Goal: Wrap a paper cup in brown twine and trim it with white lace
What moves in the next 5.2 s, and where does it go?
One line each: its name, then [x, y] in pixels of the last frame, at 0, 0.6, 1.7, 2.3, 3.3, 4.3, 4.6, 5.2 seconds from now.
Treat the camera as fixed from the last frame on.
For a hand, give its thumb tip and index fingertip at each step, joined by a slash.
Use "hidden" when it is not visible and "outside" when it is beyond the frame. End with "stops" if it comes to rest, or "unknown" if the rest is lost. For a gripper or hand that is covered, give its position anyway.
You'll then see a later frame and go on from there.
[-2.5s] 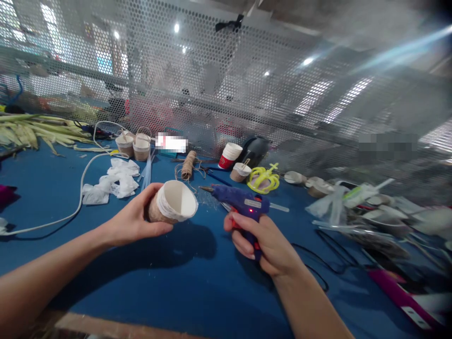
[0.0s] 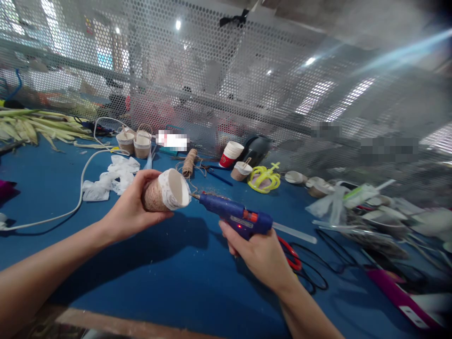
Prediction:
twine-wrapped paper cup with white lace trim: [166, 192] [174, 201] [174, 206] [175, 213] [174, 200] [173, 208] [173, 204] [175, 201]
blue hot glue gun: [237, 216] [231, 202] [240, 208] [236, 212] [230, 209] [235, 213] [235, 204] [232, 207]
left hand: [172, 211]/[162, 178] [175, 224]/[173, 189] [176, 228]/[173, 194] [173, 238]/[178, 202] [178, 226]/[173, 189] [174, 233]/[175, 196] [179, 236]/[171, 187] [179, 223]/[175, 188]
right hand: [222, 224]/[226, 242] [227, 211]/[222, 220] [224, 216]/[221, 229] [224, 224]/[224, 235] [215, 214]/[210, 230] [223, 224]/[226, 237] [223, 211]/[222, 227] [216, 213]/[213, 229]

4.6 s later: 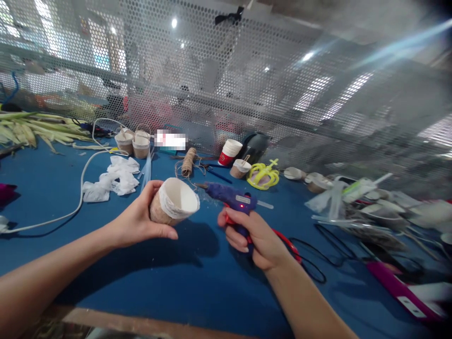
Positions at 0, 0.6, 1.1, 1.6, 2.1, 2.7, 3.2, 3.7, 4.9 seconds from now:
twine-wrapped paper cup with white lace trim: [173, 202] [175, 200] [175, 205] [178, 211] [177, 208] [172, 200] [171, 203] [173, 205] [170, 202]
blue hot glue gun: [234, 201] [231, 204] [234, 207] [232, 203] [241, 203] [222, 203] [222, 209] [226, 209] [232, 212]
left hand: [179, 234]/[171, 186] [179, 221]/[175, 186] [177, 225]/[177, 192] [167, 236]/[183, 203] [176, 234]/[180, 194] [178, 223]/[170, 187] [177, 221]/[169, 191] [178, 225]/[171, 193] [178, 221]/[171, 186]
right hand: [223, 208]/[221, 223] [215, 210]/[213, 226] [219, 218]/[219, 230] [222, 215]/[224, 232] [227, 214]/[226, 230] [214, 212]/[212, 229] [210, 218]/[212, 229] [215, 219]/[217, 232] [229, 226]/[212, 223]

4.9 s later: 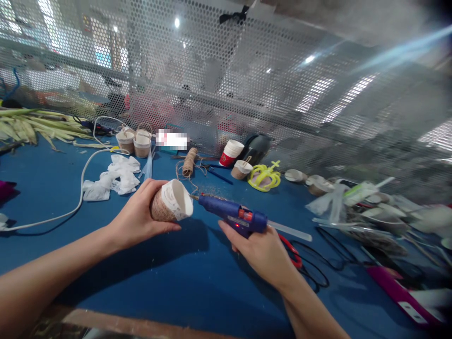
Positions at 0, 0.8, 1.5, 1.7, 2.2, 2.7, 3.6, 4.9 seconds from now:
blue hot glue gun: [234, 214] [243, 205] [235, 208] [231, 210] [241, 203] [228, 205] [233, 207] [239, 204]
right hand: [230, 227]/[213, 224] [225, 213]/[220, 227] [218, 214]/[214, 227] [216, 218]/[218, 232] [227, 209]/[223, 225] [217, 211]/[213, 228] [220, 217]/[221, 230] [223, 214]/[221, 229]

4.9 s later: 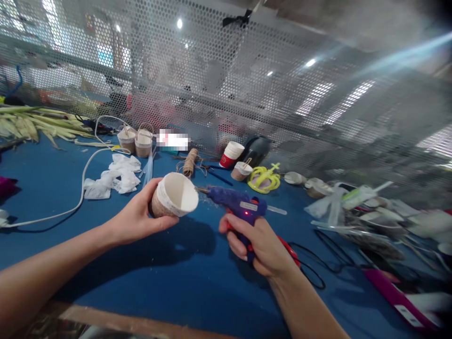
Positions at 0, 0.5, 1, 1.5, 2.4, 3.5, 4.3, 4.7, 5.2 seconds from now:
twine-wrapped paper cup with white lace trim: [174, 197] [173, 196] [174, 199] [174, 199] [174, 198] [174, 199] [175, 216] [175, 222] [175, 225]
blue hot glue gun: [239, 205] [239, 203] [227, 210] [240, 208] [244, 206] [238, 212] [240, 213] [238, 223] [242, 216]
left hand: [177, 216]/[174, 183] [179, 216]/[176, 184] [183, 219]/[179, 187] [178, 219]/[173, 186] [178, 218]/[174, 184] [178, 219]/[173, 186] [173, 241]/[182, 206] [169, 245]/[185, 210] [168, 246]/[186, 219]
right hand: [224, 214]/[221, 230] [227, 210]/[224, 228] [214, 215]/[210, 234] [223, 216]/[221, 228] [229, 214]/[226, 231] [222, 221]/[219, 236] [227, 224]/[230, 234] [227, 236]/[234, 247] [229, 229]/[233, 241]

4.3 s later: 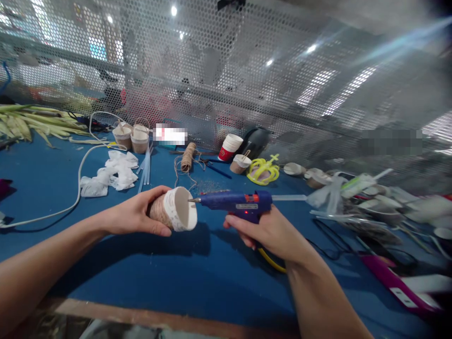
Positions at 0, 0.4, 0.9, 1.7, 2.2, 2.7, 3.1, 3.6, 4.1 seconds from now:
twine-wrapped paper cup with white lace trim: [172, 210] [173, 216] [172, 219] [173, 207] [172, 196] [176, 198] [173, 194] [170, 198] [173, 211]
blue hot glue gun: [238, 204] [235, 214] [240, 208] [242, 203] [234, 211] [245, 205] [239, 206] [244, 201] [235, 202]
left hand: [171, 235]/[179, 200] [166, 239]/[183, 204] [165, 239]/[184, 213] [174, 231]/[175, 190] [176, 220]/[171, 180] [167, 196]/[174, 187] [172, 206]/[174, 183] [177, 216]/[167, 182] [182, 220]/[177, 203]
right hand: [225, 216]/[228, 226] [225, 228]/[232, 238] [226, 221]/[231, 232] [228, 215]/[231, 226] [223, 225]/[226, 237] [230, 212]/[234, 231] [227, 216]/[232, 233] [229, 210]/[227, 223] [220, 212]/[217, 228]

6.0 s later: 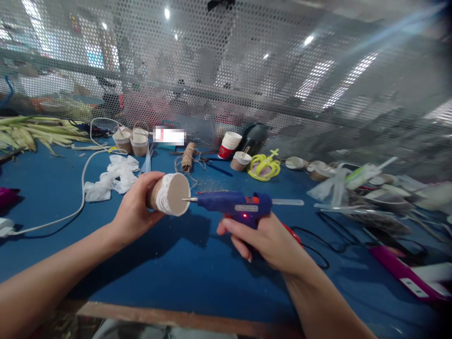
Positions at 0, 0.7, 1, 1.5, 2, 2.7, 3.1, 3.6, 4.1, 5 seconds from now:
twine-wrapped paper cup with white lace trim: [169, 194] [172, 194] [169, 192] [169, 194] [176, 209] [196, 202] [190, 197] [194, 202] stops
blue hot glue gun: [237, 205] [237, 205] [235, 209] [268, 174] [255, 181] [240, 182] [245, 186] stops
left hand: [168, 206]/[164, 179] [168, 204]/[165, 179] [164, 201]/[163, 177] [176, 209]/[165, 185] [181, 223]/[175, 197] [196, 218]/[194, 192] [192, 213]/[189, 189] [173, 174]/[179, 172] [176, 154]/[175, 151] [167, 155]/[166, 152]
right hand: [220, 219]/[220, 233] [222, 214]/[223, 229] [221, 220]/[222, 234] [253, 181]/[249, 183] [249, 181]/[249, 180] [244, 182]/[247, 179] [206, 200]/[206, 188] [217, 189]/[210, 187] [184, 162]/[184, 157] unknown

